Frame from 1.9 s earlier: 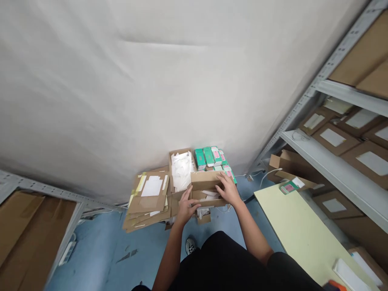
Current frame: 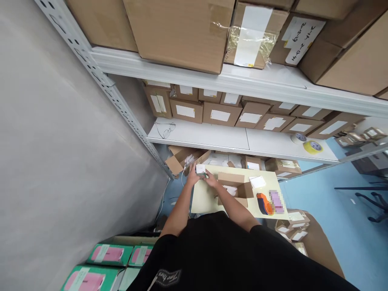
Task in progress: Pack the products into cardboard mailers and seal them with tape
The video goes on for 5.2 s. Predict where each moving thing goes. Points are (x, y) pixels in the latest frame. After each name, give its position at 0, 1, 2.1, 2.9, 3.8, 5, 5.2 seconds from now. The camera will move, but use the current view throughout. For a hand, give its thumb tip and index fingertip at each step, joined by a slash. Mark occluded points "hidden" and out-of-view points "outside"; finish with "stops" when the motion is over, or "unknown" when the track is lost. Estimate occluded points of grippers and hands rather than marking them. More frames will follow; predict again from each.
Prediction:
small brown cardboard mailer: (233, 189) (233, 189) (233, 189) (219, 225) outside outside outside
green product box: (201, 171) (230, 175) (230, 190) (214, 230) outside outside outside
right hand: (203, 179)/(202, 169) (243, 176)/(240, 174) (241, 195)/(240, 186) (222, 220)/(214, 212) outside outside outside

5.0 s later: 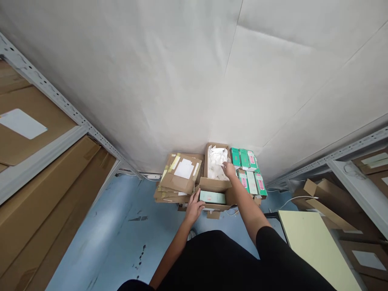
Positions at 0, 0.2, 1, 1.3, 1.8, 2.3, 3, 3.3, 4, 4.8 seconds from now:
small brown cardboard mailer: (215, 194) (212, 194) (270, 198) (322, 227) (361, 265) (341, 254) (334, 251) (337, 252) (340, 256) (329, 251)
green product box: (213, 197) (211, 197) (263, 200) (311, 226) (346, 261) (331, 253) (329, 251) (329, 251) hidden hidden
white packing paper scraps: (222, 165) (220, 168) (262, 197) (310, 223) (347, 259) (332, 253) (329, 251) (329, 251) hidden hidden
left hand: (202, 207)/(205, 206) (201, 205)/(204, 206) (249, 204)/(249, 204) (293, 223)/(293, 223) (322, 246)/(323, 247) unknown
right hand: (222, 167)/(222, 165) (224, 170)/(223, 170) (279, 203)/(281, 192) (335, 242)/(347, 235) outside (344, 286)/outside (316, 256)/(327, 263) (337, 270)/(344, 278) (333, 270)/(351, 287) outside

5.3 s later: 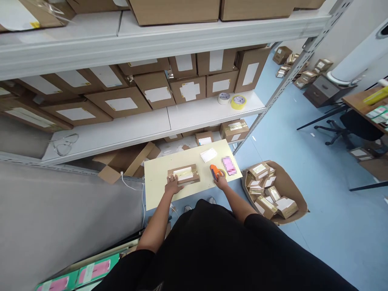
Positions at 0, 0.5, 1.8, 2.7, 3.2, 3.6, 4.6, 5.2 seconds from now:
orange and blue tape dispenser: (216, 172) (216, 170) (197, 173) (196, 174) (194, 171) (197, 171) (197, 172) (200, 171)
left hand: (184, 187)/(176, 175) (186, 187)/(182, 174) (190, 167)/(190, 167) (192, 166)/(191, 168) (175, 167)/(179, 166) (159, 172)/(159, 175) unknown
right hand: (214, 180)/(215, 176) (214, 175)/(216, 171) (197, 177)/(196, 174) (196, 179)/(196, 176) (195, 172)/(199, 173) (198, 172)/(204, 172) (195, 173)/(202, 173) (197, 171)/(205, 170)

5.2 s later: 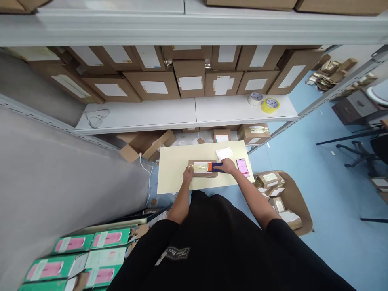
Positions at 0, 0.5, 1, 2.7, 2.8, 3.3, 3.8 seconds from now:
small brown cardboard mailer: (202, 169) (198, 168) hidden (176, 170) (178, 169) (193, 170) (183, 167)
orange and blue tape dispenser: (215, 167) (223, 168) (184, 168) (179, 168) (181, 167) (227, 176) (205, 168)
right hand: (214, 167)/(221, 168) (221, 167)/(229, 168) (178, 168)/(188, 168) (173, 168)/(183, 165) (175, 169)/(185, 166) (220, 176)/(229, 177) (200, 167)/(208, 170)

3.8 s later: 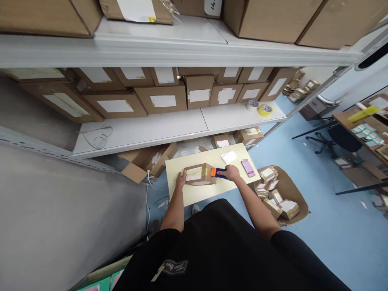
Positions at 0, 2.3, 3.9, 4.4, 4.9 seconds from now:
small brown cardboard mailer: (199, 175) (195, 174) (212, 158) stops
orange and blue tape dispenser: (219, 172) (239, 169) stops
stack of white labels: (229, 157) (229, 157) (229, 157) (229, 155) (237, 152)
left hand: (186, 169)/(183, 170) (187, 171)/(185, 170) (214, 163)/(210, 159) (225, 157)/(222, 154) (235, 155)/(233, 154)
right hand: (217, 172)/(225, 173) (201, 174)/(202, 169) (233, 158)/(232, 154) (231, 162)/(227, 158) (239, 155)/(238, 154)

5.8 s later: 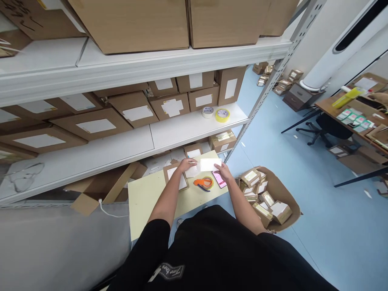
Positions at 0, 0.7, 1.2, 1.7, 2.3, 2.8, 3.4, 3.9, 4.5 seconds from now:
stack of white labels: (210, 165) (200, 169) stops
white shipping label: (192, 168) (176, 183) (176, 177) (174, 179) (185, 180) (185, 179) (183, 181) (183, 180) (168, 180)
left hand: (197, 164)/(196, 162) (178, 186)/(178, 184) (178, 182)/(178, 179) (178, 183)/(177, 180) (185, 186)/(185, 184) (185, 185)/(185, 184) (185, 185)/(184, 184) (182, 184)/(182, 183) (159, 179)/(162, 179)
right hand: (215, 165)/(215, 163) (185, 179)/(185, 174) (189, 186)/(189, 186) (187, 187)/(188, 187) (185, 186)/(185, 187) (184, 185)/(185, 186) (184, 185)/(185, 187) (185, 185)/(186, 186) (180, 178)/(185, 180)

